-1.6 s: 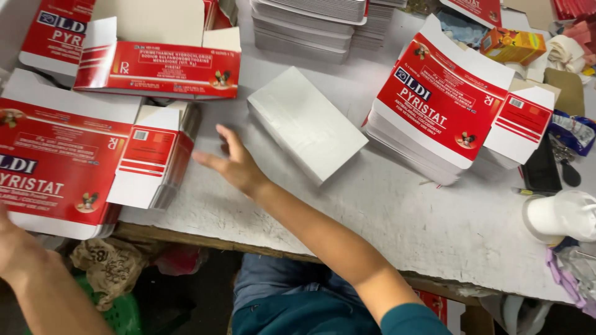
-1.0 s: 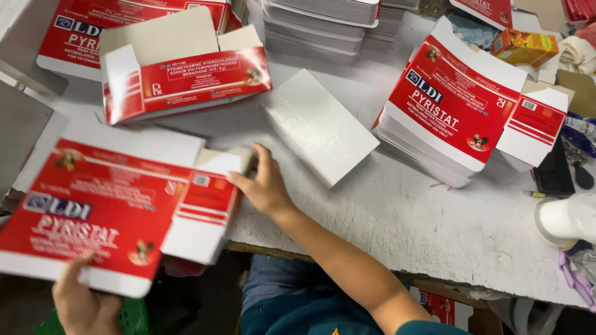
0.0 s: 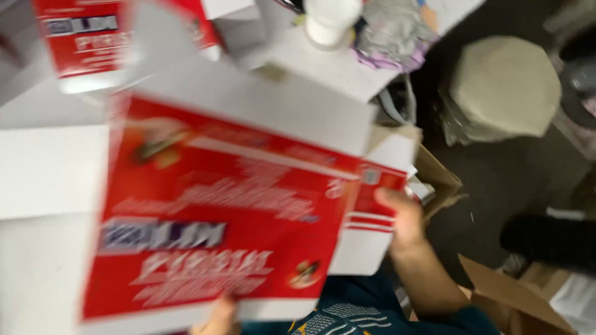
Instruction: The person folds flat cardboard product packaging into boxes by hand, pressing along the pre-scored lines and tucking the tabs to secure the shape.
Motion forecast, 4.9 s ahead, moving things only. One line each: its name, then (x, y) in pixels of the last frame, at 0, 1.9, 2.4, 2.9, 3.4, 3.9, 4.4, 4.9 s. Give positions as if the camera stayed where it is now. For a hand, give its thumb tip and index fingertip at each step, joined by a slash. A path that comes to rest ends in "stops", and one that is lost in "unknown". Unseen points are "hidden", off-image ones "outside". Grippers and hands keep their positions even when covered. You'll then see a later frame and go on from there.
stack of flat red-and-white cartons: (237, 205) (341, 187) stops
plain white box: (48, 172) (48, 172) (48, 172) (54, 166) outside outside stops

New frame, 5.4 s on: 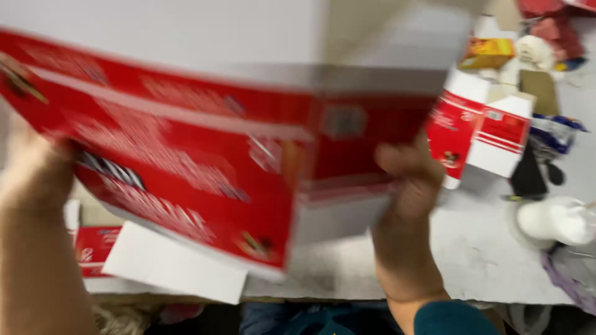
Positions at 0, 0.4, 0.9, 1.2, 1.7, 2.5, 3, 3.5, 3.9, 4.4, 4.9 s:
stack of flat red-and-white cartons: (219, 140) (408, 186) (398, 199) (520, 308) outside outside (433, 334) stops
stack of flat red-and-white cartons: hidden (118, 105) (118, 105) (118, 105) (118, 105) (118, 105) (118, 105) (118, 105) (68, 120) (46, 95) (332, 175)
left hand: (88, 131)/(94, 131) (293, 224)/(281, 199) (327, 245)/(319, 216) (448, 314)/(435, 270) outside outside outside/(406, 324) outside (52, 169)/(2, 159) (30, 140)/(21, 146) (185, 141)/(199, 133)
right hand: (396, 178)/(401, 162) (538, 251)/(559, 212) (480, 264)/(496, 252) outside outside outside outside (252, 156)/(247, 141) (158, 96)/(163, 99) (121, 83)/(141, 68) (473, 220)/(487, 187)

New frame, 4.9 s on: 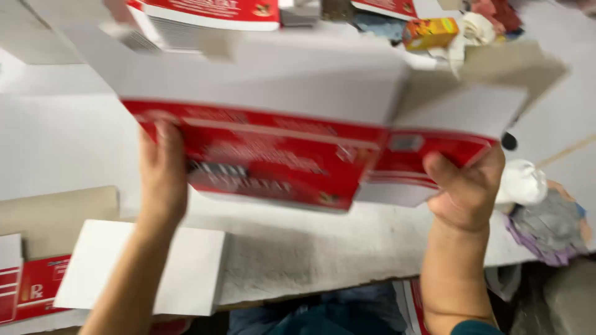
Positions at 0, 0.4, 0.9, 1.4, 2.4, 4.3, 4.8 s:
plain white box: (142, 267) (142, 267) (142, 267) (142, 267) (141, 276) (50, 246) (50, 246)
stack of flat red-and-white cartons: (298, 130) (396, 192) (419, 96) (389, 88) (383, 97) stops
left hand: (162, 126)/(176, 120) (284, 230)/(279, 199) (340, 54)/(323, 64) (341, 52)/(332, 74) (72, 298)/(15, 303) unknown
right hand: (433, 167)/(444, 138) (460, 232)/(498, 177) (526, 100)/(538, 77) (470, 87)/(459, 88) (163, 326)/(122, 253) (257, 205)/(252, 186) (257, 205)/(254, 183)

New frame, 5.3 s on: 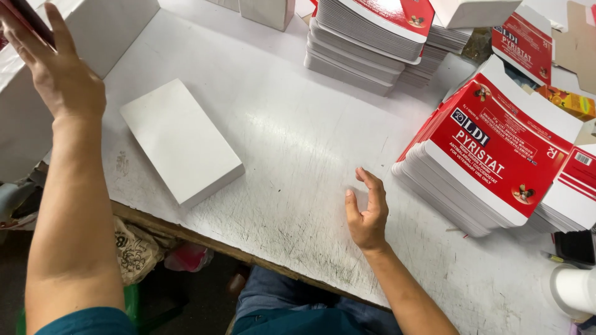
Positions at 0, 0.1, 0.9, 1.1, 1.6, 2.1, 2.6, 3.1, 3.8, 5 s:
folded red carton with brown flap: (26, 20) (22, 21) (26, 20) (27, 20) (49, 47) (49, 47) (49, 47) hidden hidden hidden
plain white box: (183, 141) (183, 141) (183, 141) (183, 141) (183, 141) (184, 146) (176, 143) (181, 128) stops
single red-and-white Pyristat carton: hidden hidden hidden hidden hidden hidden hidden (552, 143) (367, 270) (396, 264)
left hand: (66, 78)/(41, 28) (77, 72)/(49, 27) (95, 63)/(62, 23) (98, 64)/(63, 25) (158, 98)/(99, 66) (220, 134)/(162, 102) (214, 156)/(193, 111) (270, 170)/(259, 131) (328, 218)/(333, 214) (358, 224)/(361, 196)
right hand: (349, 192)/(358, 170) (350, 192)/(359, 171) (351, 194)/(359, 173) (351, 194)/(360, 173) (353, 196)/(361, 175) (351, 195)/(360, 173) (362, 205)/(370, 184) (499, 195)/(532, 166) (466, 276)/(494, 254) (477, 268)/(505, 241)

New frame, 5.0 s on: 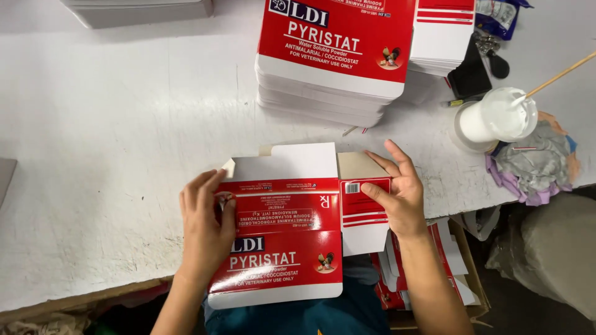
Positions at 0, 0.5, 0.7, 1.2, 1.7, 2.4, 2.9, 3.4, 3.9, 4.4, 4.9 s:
single red-and-white Pyristat carton: (284, 228) (287, 232) (286, 230) (283, 229) (284, 235) (287, 234) (294, 234) (292, 239) (310, 247) (278, 238) (281, 243)
left hand: (231, 206)/(217, 175) (256, 219)/(224, 184) (253, 222)/(224, 186) (251, 222)/(222, 190) (251, 230)/(221, 194) (259, 230)/(226, 196) (271, 224)/(233, 193) (222, 208)/(223, 185) (246, 207)/(248, 197) (252, 204)/(231, 175) (290, 222)/(230, 172)
right hand: (364, 186)/(383, 143) (431, 172)/(479, 141) (483, 153)/(529, 130) (472, 138)/(498, 123) (507, 152)/(504, 141) (388, 172)/(375, 162) (270, 194)/(251, 182) (371, 175)/(409, 125) (379, 192)/(387, 153) (312, 170)/(295, 141) (308, 219)/(294, 193)

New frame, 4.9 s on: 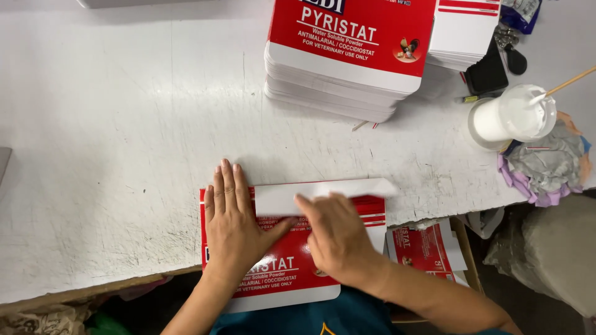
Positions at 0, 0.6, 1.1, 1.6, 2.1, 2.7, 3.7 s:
single red-and-white Pyristat carton: (284, 244) (288, 238) (279, 244) (272, 237) (269, 235) hidden hidden
single red-and-white Pyristat carton: (359, 30) (359, 30) (359, 30) (359, 30) outside (274, 229) (278, 246)
left hand: (293, 222)/(233, 169) (270, 205)/(211, 164) (241, 182)/(220, 191) (275, 216)/(273, 187) (278, 216)/(262, 177) (210, 189)/(226, 197) (202, 206)/(197, 204)
right hand: (313, 221)/(301, 195) (395, 171)/(404, 140) (366, 173)/(364, 135) (357, 137)/(383, 94) (395, 44)/(395, 12) (365, 217)/(388, 166) (395, 187)/(382, 159)

